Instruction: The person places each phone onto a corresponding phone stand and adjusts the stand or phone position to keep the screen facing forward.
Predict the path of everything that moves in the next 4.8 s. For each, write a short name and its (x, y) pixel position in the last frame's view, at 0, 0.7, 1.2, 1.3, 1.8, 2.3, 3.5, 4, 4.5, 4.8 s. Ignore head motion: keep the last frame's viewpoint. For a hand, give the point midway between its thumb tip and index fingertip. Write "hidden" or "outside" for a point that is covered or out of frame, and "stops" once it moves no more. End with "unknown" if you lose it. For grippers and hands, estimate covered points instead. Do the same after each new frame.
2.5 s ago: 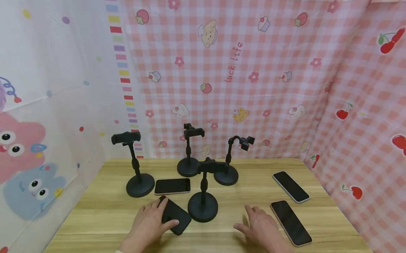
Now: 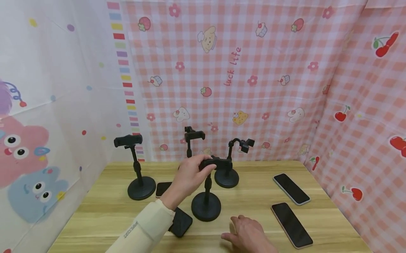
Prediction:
left hand: (213, 162) (212, 157) (213, 156) (213, 156) (215, 158) (193, 163) (154, 182) (150, 190) stops
right hand: (226, 224) (224, 225) (223, 226) (221, 226) (205, 225) (198, 221) (179, 215) (174, 217) stops

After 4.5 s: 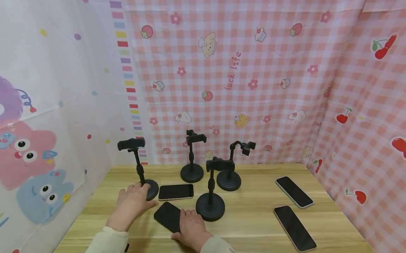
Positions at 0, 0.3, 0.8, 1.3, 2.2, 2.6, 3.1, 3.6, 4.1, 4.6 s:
black smartphone: (171, 218) (171, 219) (172, 222) (175, 226) (185, 217) (187, 214) (192, 210) (201, 208) (209, 202) (213, 195)
left hand: (156, 193) (156, 192) (157, 191) (159, 191) (166, 190) (169, 190) (172, 189) (177, 189) (182, 192) (184, 189)
right hand: (177, 219) (178, 220) (182, 227) (188, 228) (198, 221) (202, 216) (204, 212) (208, 212) (212, 206) (213, 200)

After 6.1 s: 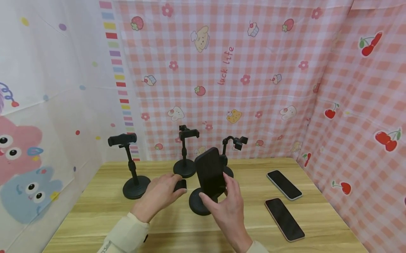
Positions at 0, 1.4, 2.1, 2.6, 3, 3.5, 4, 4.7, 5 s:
black smartphone: (211, 174) (213, 162) (216, 161) (217, 161) (218, 161) stops
left hand: (185, 182) (203, 158) (206, 162) (206, 164) (207, 166) (208, 166) (209, 164) (208, 155) (210, 155)
right hand: (209, 180) (210, 169) (213, 168) (215, 167) (215, 166) stops

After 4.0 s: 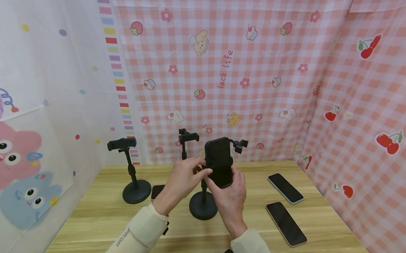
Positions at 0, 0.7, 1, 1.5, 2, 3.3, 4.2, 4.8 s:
black smartphone: (219, 163) (221, 162) (220, 162) (218, 163) (215, 161) (213, 156) stops
left hand: (209, 167) (208, 159) (210, 159) (211, 160) (207, 157) (205, 152) stops
right hand: (217, 169) (218, 168) (217, 168) (222, 164) (222, 155) (218, 151) stops

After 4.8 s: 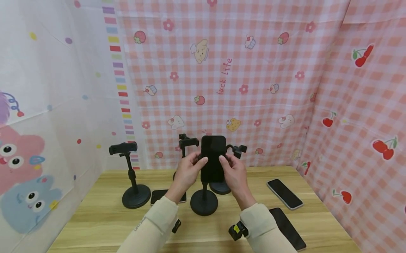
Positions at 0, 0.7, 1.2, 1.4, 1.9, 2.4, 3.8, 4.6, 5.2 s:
left hand: (206, 155) (205, 156) (206, 156) (207, 157) (206, 157) (205, 158) (189, 161) (180, 151) (183, 141)
right hand: (218, 154) (218, 155) (218, 156) (219, 156) (219, 156) (219, 155) (220, 165) (218, 194) (212, 228)

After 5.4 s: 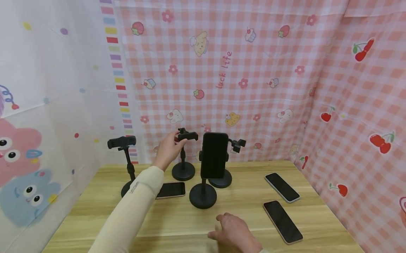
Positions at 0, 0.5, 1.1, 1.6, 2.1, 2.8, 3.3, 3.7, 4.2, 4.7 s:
black phone stand with round base: (183, 155) (183, 155) (180, 158) (176, 160) (176, 167) (175, 174) stops
pink-edged smartphone: (169, 190) (169, 190) (168, 191) (167, 195) (164, 201) (161, 208) stops
left hand: (183, 135) (182, 135) (177, 137) (174, 140) (173, 145) (172, 152) (173, 154) (172, 155) (178, 152) (180, 148)
right hand: (212, 223) (212, 224) (211, 223) (210, 224) (210, 224) (208, 225) (204, 225) stops

